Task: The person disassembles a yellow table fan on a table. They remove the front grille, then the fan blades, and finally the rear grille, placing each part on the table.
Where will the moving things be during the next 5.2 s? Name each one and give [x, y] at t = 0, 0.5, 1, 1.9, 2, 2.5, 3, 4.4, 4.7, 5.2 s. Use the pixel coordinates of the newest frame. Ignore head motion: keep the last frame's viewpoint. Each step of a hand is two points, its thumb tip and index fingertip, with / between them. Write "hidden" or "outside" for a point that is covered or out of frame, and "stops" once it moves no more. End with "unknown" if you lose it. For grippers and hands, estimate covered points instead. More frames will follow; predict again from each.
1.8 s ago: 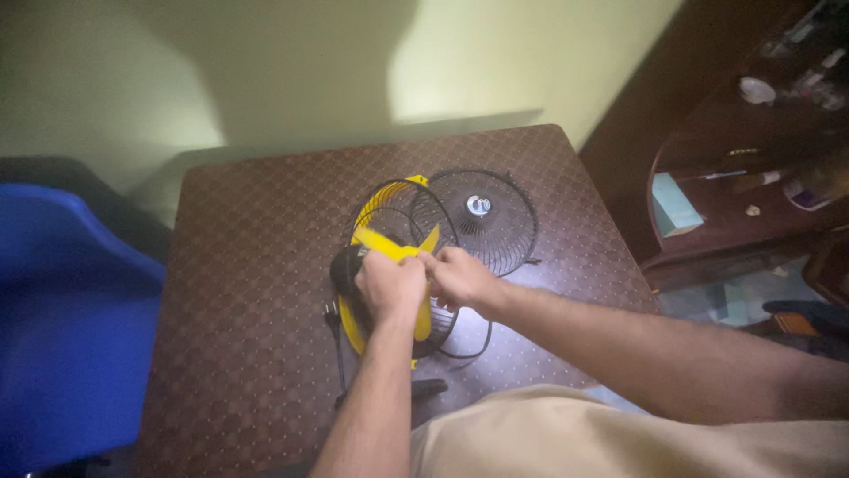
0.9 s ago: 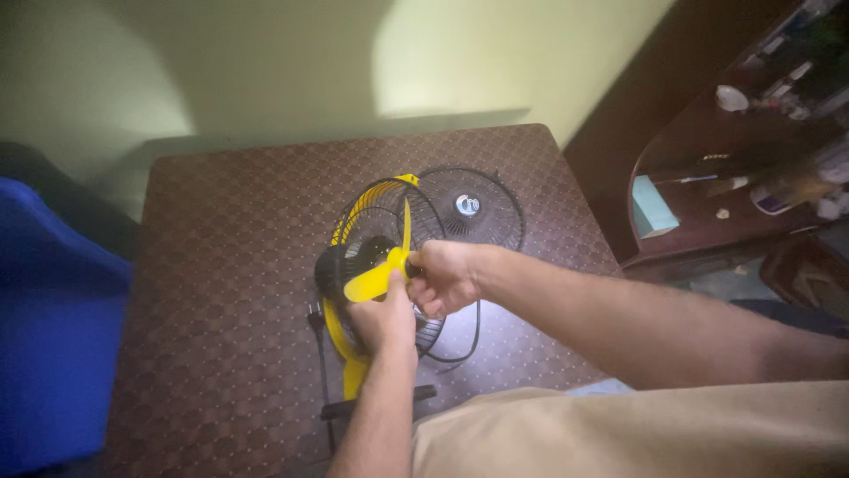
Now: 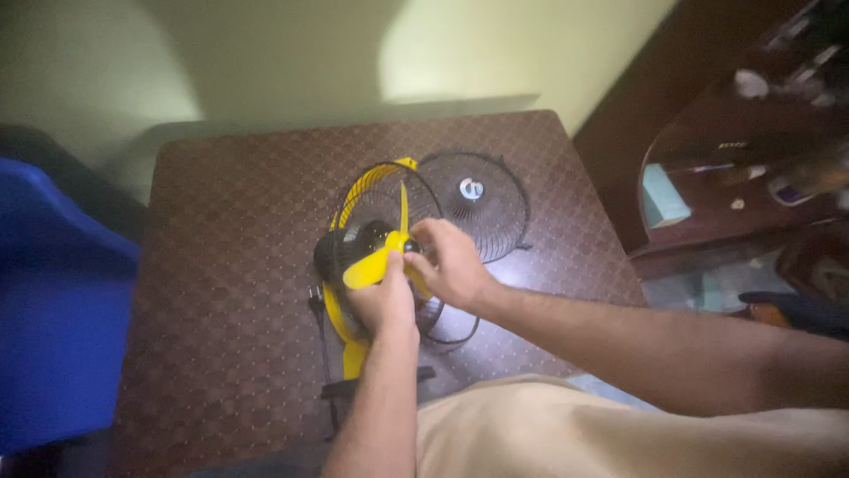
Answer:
yellow and black table fan: [375, 258] [377, 258] [374, 257] [372, 258] [370, 255] [375, 256] [373, 257] [337, 244] [333, 230] [324, 222]
yellow three-blade fan propeller: [397, 244] [393, 246] [391, 247] [388, 248] [391, 247] [395, 246] [393, 245] [352, 234] [351, 224] [346, 218]
round black blade cap: [411, 247] [410, 250] [404, 249] [402, 249] [404, 250] [408, 250] hidden [357, 233] [356, 224] [351, 218]
left hand: [395, 252]/[381, 249] [390, 256]/[391, 249] [385, 259]/[392, 249] [384, 260]/[390, 255] [384, 258]/[389, 253] [392, 259]/[393, 253] [393, 256]/[399, 255] [338, 250]/[341, 233] [342, 247]/[342, 228] [360, 240]/[335, 212]
right hand: [411, 259]/[417, 240] [418, 271]/[408, 253] [427, 270]/[410, 259] [404, 260]/[411, 249] [399, 265]/[417, 254] [401, 243]/[400, 264] [402, 242]/[406, 269] [372, 249]/[364, 227] [380, 235]/[372, 214] [375, 233]/[361, 210]

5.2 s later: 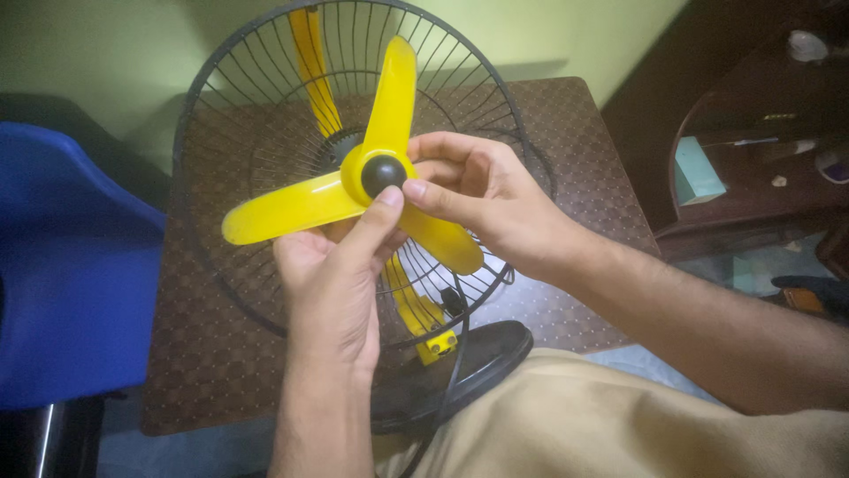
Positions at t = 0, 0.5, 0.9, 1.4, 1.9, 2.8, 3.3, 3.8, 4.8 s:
yellow and black table fan: [356, 179] [387, 221] [389, 244] [385, 256] [382, 266] [403, 254] [405, 250] [392, 234] [397, 228]
yellow three-blade fan propeller: [378, 175] [382, 218] [386, 235] [378, 243] [365, 259] [393, 250] [420, 233] [410, 204] [410, 207]
round black blade cap: [383, 175] [382, 219] [378, 241] hidden hidden [392, 253] [428, 237] [415, 204] hidden
left hand: [393, 199]/[367, 169] [397, 230]/[332, 227] [389, 251]/[360, 228] [382, 255]/[358, 256] [358, 263]/[346, 271] [350, 258]/[309, 238] [427, 243]/[395, 230] [433, 209]/[406, 215] [407, 206]/[409, 215]
right hand: [409, 192]/[394, 168] [397, 226]/[390, 216] [411, 248]/[395, 236] [396, 243]/[387, 252] [377, 257]/[377, 254] [407, 235]/[403, 243] [420, 205]/[415, 219] [429, 212]/[441, 215] [423, 215]/[424, 204]

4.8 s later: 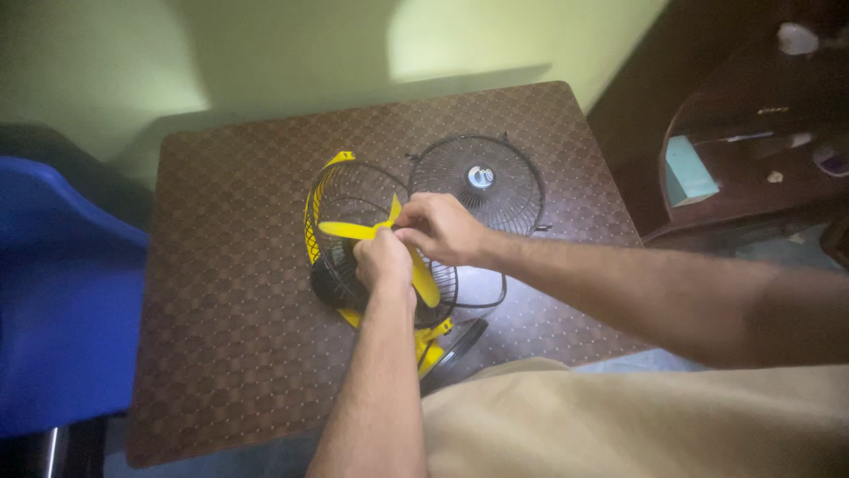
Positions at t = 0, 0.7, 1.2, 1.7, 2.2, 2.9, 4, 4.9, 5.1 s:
yellow three-blade fan propeller: [389, 231] [386, 235] [382, 236] [383, 235] [380, 246] [388, 241] [375, 243] stops
left hand: [385, 231]/[389, 238] [366, 218]/[393, 232] [368, 208]/[395, 227] [359, 213]/[395, 236] [343, 232]/[380, 223] [374, 232]/[394, 235] [372, 241]/[380, 257] stops
right hand: [400, 239]/[401, 227] [393, 216]/[407, 235] [392, 228]/[410, 230] [387, 220]/[402, 233] [405, 259]/[404, 231] [402, 255]/[409, 238] [387, 252]/[395, 244] [384, 246]/[392, 238] [384, 245]/[396, 243]

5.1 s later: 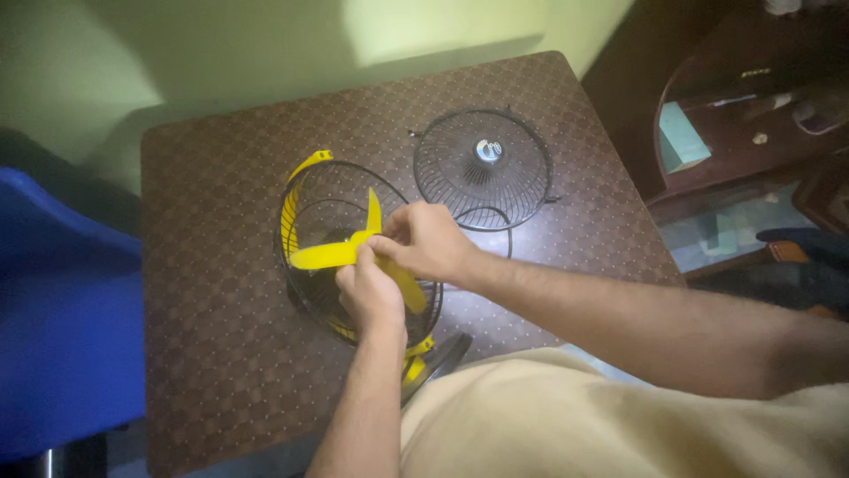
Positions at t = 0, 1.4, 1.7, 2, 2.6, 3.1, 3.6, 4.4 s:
yellow and black table fan: [358, 262] [341, 269] [335, 274] stops
yellow three-blade fan propeller: [365, 243] [350, 256] [341, 258] stops
left hand: [362, 243]/[374, 250] [330, 259]/[346, 249] [321, 260]/[333, 249] [322, 261]/[336, 249] [320, 265]/[333, 253] stops
right hand: [376, 246]/[388, 241] [365, 278]/[359, 253] [364, 281]/[347, 255] [356, 278]/[343, 251] [359, 284]/[351, 255] [358, 286]/[358, 259] [359, 285]/[338, 254] [353, 289]/[347, 258]

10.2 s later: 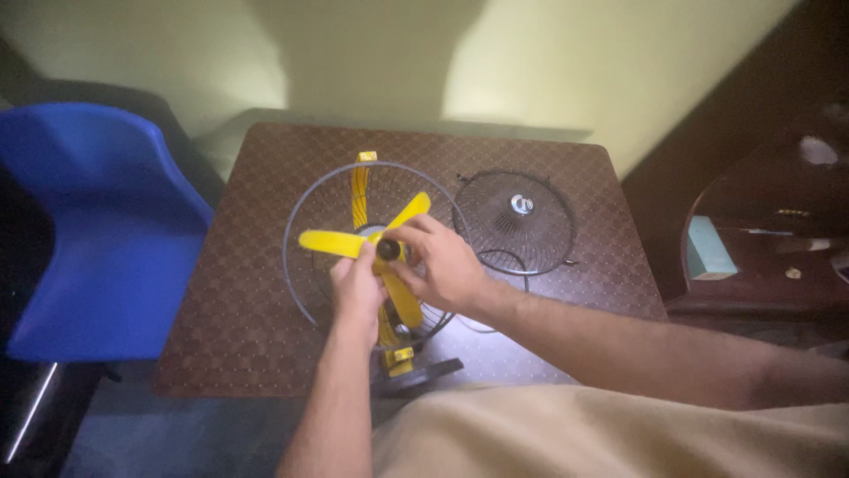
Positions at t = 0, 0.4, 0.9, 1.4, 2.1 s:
left hand: [366, 245]/[379, 242] [366, 242]/[382, 241] [366, 238]/[381, 236] [370, 234]/[380, 238] [383, 241]/[374, 240]

